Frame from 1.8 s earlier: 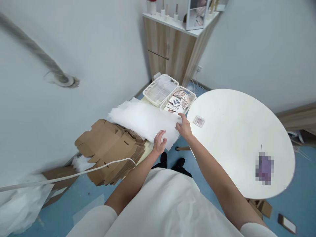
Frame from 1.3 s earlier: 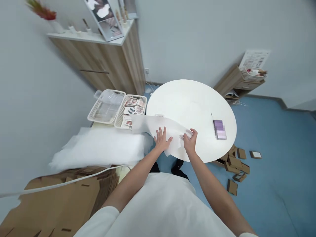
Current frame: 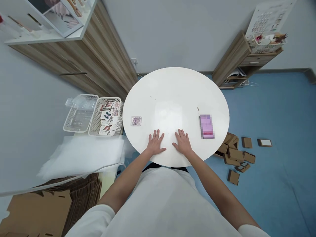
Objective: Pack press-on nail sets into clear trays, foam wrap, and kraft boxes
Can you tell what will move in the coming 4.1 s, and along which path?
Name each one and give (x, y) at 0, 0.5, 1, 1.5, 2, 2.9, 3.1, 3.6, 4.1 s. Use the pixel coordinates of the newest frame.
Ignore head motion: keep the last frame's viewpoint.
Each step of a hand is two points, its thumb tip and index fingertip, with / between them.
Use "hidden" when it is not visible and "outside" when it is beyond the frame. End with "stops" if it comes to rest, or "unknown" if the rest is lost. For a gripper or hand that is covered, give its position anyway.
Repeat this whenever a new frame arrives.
clear tray of press-on nails: (136, 121) (136, 121) (136, 121) (136, 121) (136, 121) (145, 123) (158, 128) (169, 140) (168, 141)
left hand: (166, 149)/(164, 134) (160, 155)/(161, 143) (158, 148)/(161, 140) (158, 146)/(159, 138) (130, 126)/(127, 123) (140, 126)/(141, 123) (152, 131)/(155, 128) (162, 141)/(165, 138) (162, 142)/(165, 142)
right hand: (174, 143)/(175, 134) (175, 126)/(174, 124) (175, 146)/(174, 141) (173, 144)/(173, 137) (145, 130)/(147, 125) (147, 131)/(149, 124) (162, 138)/(164, 130) (176, 148)/(175, 140) (174, 150)/(173, 141)

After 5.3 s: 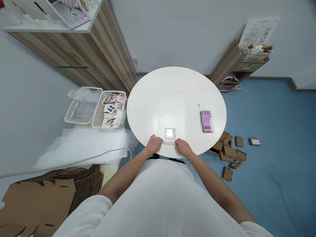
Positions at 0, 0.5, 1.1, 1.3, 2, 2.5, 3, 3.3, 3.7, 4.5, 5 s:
white foam wrap sheet: (171, 124) (170, 122) (170, 122) (170, 122) (171, 124) (171, 125) (171, 125) (171, 125) (170, 123) (170, 125) (169, 130)
left hand: (160, 143)/(164, 144) (161, 137)/(163, 136) (167, 143)/(171, 138) (165, 141)/(169, 137) (167, 144)/(170, 140) (169, 147)/(170, 142) (169, 136)/(171, 135) (170, 134)/(171, 132) (167, 130)/(168, 130) (169, 132)/(170, 129) (167, 141)/(168, 135)
right hand: (177, 145)/(176, 145) (179, 140)/(178, 142) (177, 135)/(178, 136) (178, 135)/(177, 134) (174, 145)/(173, 140) (174, 147)/(173, 142) (175, 137)/(173, 134) (176, 136)/(175, 135) (176, 130)/(174, 127) (173, 133)/(173, 130) (173, 141)/(173, 136)

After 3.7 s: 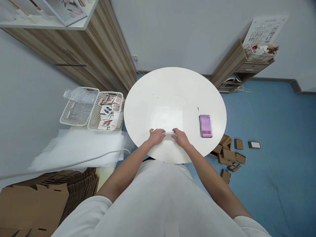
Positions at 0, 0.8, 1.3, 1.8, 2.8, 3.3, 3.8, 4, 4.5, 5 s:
white foam wrap sheet: (168, 126) (168, 128) (166, 133) stops
left hand: (164, 134)/(165, 134) (166, 137)/(167, 133) (164, 146)/(165, 139) (164, 135)/(164, 135) (165, 137)/(168, 132) (166, 143)/(170, 134) (166, 144)/(169, 134) (167, 145)/(170, 135) (166, 143)/(169, 137) (169, 149)/(172, 140)
right hand: (173, 135)/(172, 132) (171, 138)/(170, 135) (170, 146)/(170, 141) (170, 134)/(170, 134) (169, 138)/(167, 134) (178, 136)/(186, 134) (175, 129)/(176, 129) (176, 130)/(177, 130) (171, 132)/(170, 131) (176, 133)/(172, 130)

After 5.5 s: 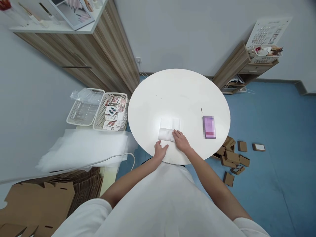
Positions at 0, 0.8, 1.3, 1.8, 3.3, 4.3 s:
white foam wrap sheet: (168, 132) (173, 131) (174, 131) (174, 129) (172, 140) (173, 136)
left hand: (167, 145)/(161, 141) (171, 138)/(171, 134) (175, 148)/(177, 137) (178, 153)/(177, 139) (171, 148)/(173, 144) (170, 138)/(171, 134)
right hand: (177, 140)/(172, 133) (175, 140)/(173, 133) (175, 138)/(175, 130) (175, 139)/(169, 133) (175, 148)/(172, 144) (177, 139)/(176, 136)

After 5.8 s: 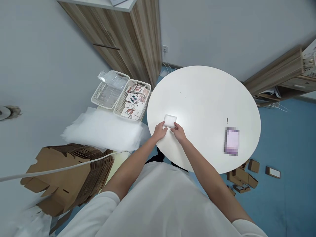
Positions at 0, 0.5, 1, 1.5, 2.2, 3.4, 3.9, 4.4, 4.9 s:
white foam wrap sheet: (170, 121) (163, 114) stops
kraft cardboard box blank: hidden hidden hidden hidden (45, 189) (30, 197) (3, 209) (126, 156) (193, 143)
left hand: (166, 128)/(164, 122) (158, 120)/(158, 114) (158, 119)/(156, 112) (151, 130)/(150, 123) (99, 190)/(94, 187) (47, 215)/(40, 212) (26, 224)/(16, 219) (111, 166)/(111, 153) (171, 145)/(173, 136)
right hand: (171, 129)/(174, 122) (163, 122)/(168, 115) (165, 120)/(169, 115) (170, 137)/(170, 132) (121, 162)/(120, 157) (70, 167)/(70, 163) (60, 176)/(63, 167) (161, 162)/(163, 157) (210, 159)/(212, 153)

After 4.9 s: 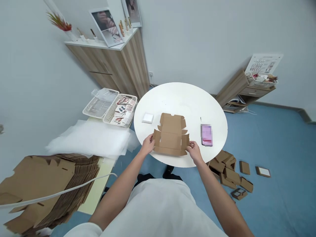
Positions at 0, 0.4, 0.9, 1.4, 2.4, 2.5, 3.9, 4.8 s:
left hand: (154, 141)/(156, 134) (158, 137)/(157, 132) (157, 141)/(152, 138) (160, 143)/(152, 138) (158, 140)/(153, 139) (158, 140)/(153, 139) (160, 140)/(156, 139) (161, 140)/(162, 134)
right hand: (187, 148)/(189, 144) (188, 145)/(190, 139) (189, 137)/(193, 131) (185, 130)/(184, 126) (179, 139)/(184, 135) (181, 138)/(186, 133) (175, 146)/(182, 131) (173, 148)/(178, 132)

